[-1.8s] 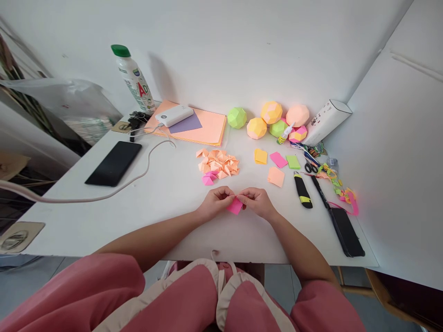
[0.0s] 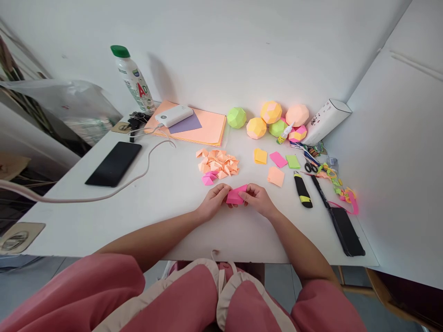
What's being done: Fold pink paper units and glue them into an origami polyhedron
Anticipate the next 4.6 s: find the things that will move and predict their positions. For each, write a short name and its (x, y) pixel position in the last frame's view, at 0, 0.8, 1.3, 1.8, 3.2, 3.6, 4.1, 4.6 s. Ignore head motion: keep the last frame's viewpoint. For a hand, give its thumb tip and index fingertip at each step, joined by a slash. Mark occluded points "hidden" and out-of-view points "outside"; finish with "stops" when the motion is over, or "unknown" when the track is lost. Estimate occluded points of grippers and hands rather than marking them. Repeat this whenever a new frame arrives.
left hand: (232, 187)/(232, 195) (234, 189)/(230, 196) (238, 200)/(235, 191) (237, 198)/(232, 193) (238, 197)/(241, 198) (238, 198)/(241, 198) (238, 198)/(240, 200) (238, 197)/(238, 202)
right hand: (240, 193)/(242, 196) (242, 192)/(243, 196) (240, 192)/(243, 196) (239, 196)/(242, 199) (243, 193)/(244, 191) (243, 193)/(244, 192) (244, 194)/(246, 193) (249, 186)/(246, 194)

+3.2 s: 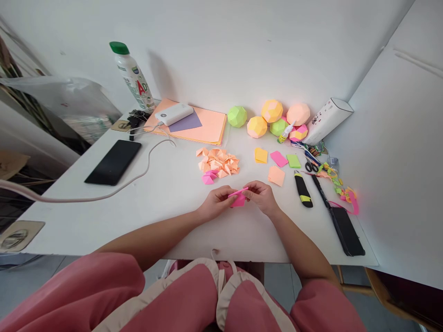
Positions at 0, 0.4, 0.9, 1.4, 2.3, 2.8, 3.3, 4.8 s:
left hand: (238, 197)/(241, 197) (238, 197)/(242, 198) (239, 197)/(241, 199) (238, 197)/(238, 201) (238, 195)/(235, 200) (236, 196)/(235, 201) (236, 196)/(232, 200) (236, 194)/(235, 193)
right hand: (243, 192)/(245, 190) (244, 192)/(245, 192) (244, 193)/(246, 193) (249, 186)/(246, 193) (241, 194)/(241, 195) (241, 195)/(242, 197) (238, 197)/(239, 199) (242, 191)/(241, 193)

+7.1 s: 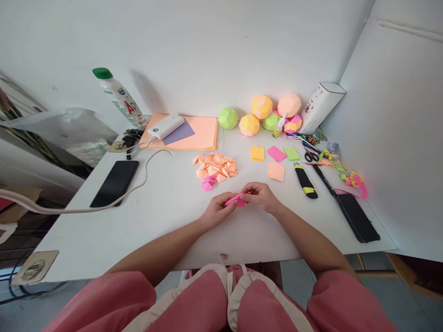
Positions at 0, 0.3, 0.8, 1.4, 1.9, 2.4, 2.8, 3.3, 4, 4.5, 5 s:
pink origami paper: (237, 199) (237, 201) (238, 201) (239, 198) (241, 201) (242, 202) (242, 204) (242, 203) (241, 209) (241, 207) (243, 206)
left hand: (237, 201)/(243, 198) (237, 202)/(242, 202) (238, 201)/(240, 199) (237, 198)/(236, 192) (237, 197)/(237, 197) (236, 196)/(236, 200) (236, 197)/(234, 202) (229, 194)/(227, 202) (237, 200)/(234, 202) stops
right hand: (241, 197)/(243, 195) (240, 197)/(242, 197) (241, 196)/(244, 197) (241, 194)/(237, 193) (241, 196)/(238, 196) (241, 196)/(239, 198) (242, 197)/(240, 199) (242, 195)/(241, 198) (237, 202)/(238, 204) (238, 200)/(238, 202) (241, 198)/(241, 201)

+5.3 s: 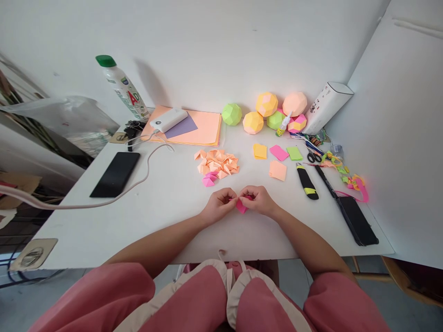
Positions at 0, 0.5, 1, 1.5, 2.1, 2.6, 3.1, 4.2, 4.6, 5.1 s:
pink origami paper: (242, 204) (241, 199) (240, 194) (239, 192) (239, 199) (237, 198) (237, 198) (237, 196) (237, 200) (238, 200)
left hand: (239, 200)/(235, 203) (237, 195)/(232, 198) (229, 183)/(228, 185) (233, 186)/(230, 181) (236, 190)/(238, 190) (236, 193)/(237, 181) (237, 194)/(239, 185) (238, 194)/(238, 196) stops
right hand: (241, 200)/(241, 202) (244, 193)/(244, 193) (244, 190)/(242, 192) (245, 187)/(242, 189) (243, 193)/(239, 187) (243, 194)/(239, 190) (242, 194)/(239, 191) (242, 194)/(236, 192) (241, 196)/(239, 198) (241, 196)/(239, 196)

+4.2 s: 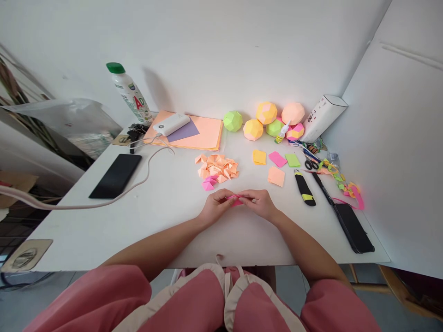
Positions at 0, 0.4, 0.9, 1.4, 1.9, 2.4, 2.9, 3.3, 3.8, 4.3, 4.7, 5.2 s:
left hand: (237, 198)/(237, 201) (236, 200)/(238, 204) (236, 201)/(239, 201) (236, 202)/(239, 201) (236, 200)/(238, 202) (236, 201)/(235, 205) (237, 201)/(235, 206) (238, 201)/(235, 205) (238, 201)/(232, 210) (234, 193)/(231, 198) (235, 195)/(232, 187) (237, 200)/(237, 192)
right hand: (241, 199)/(235, 197) (240, 201)/(238, 203) (240, 200)/(238, 201) (239, 201)/(238, 201) (239, 201)/(239, 202) (238, 202)/(236, 204) (239, 204)/(240, 207) (238, 203)/(240, 205) (242, 196)/(244, 199) (240, 195)/(240, 198) (241, 197)/(237, 188) (240, 199)/(238, 194)

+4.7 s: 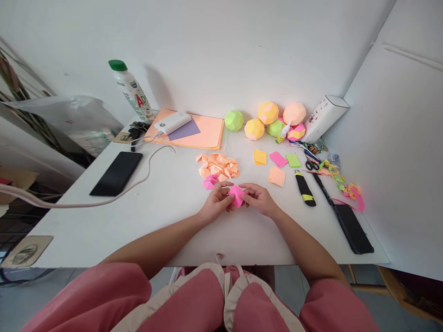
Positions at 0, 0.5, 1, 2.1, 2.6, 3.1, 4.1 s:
left hand: (236, 194)/(233, 186) (238, 199)/(237, 191) (238, 199)/(238, 192) (237, 200)/(237, 191) (237, 198)/(236, 190) (238, 198)/(238, 191) (237, 197)/(237, 197)
right hand: (241, 196)/(238, 187) (241, 198)/(239, 194) (241, 198)/(238, 195) (242, 199)/(236, 195) (241, 199)/(237, 197) (241, 198)/(236, 199) (241, 194)/(241, 195)

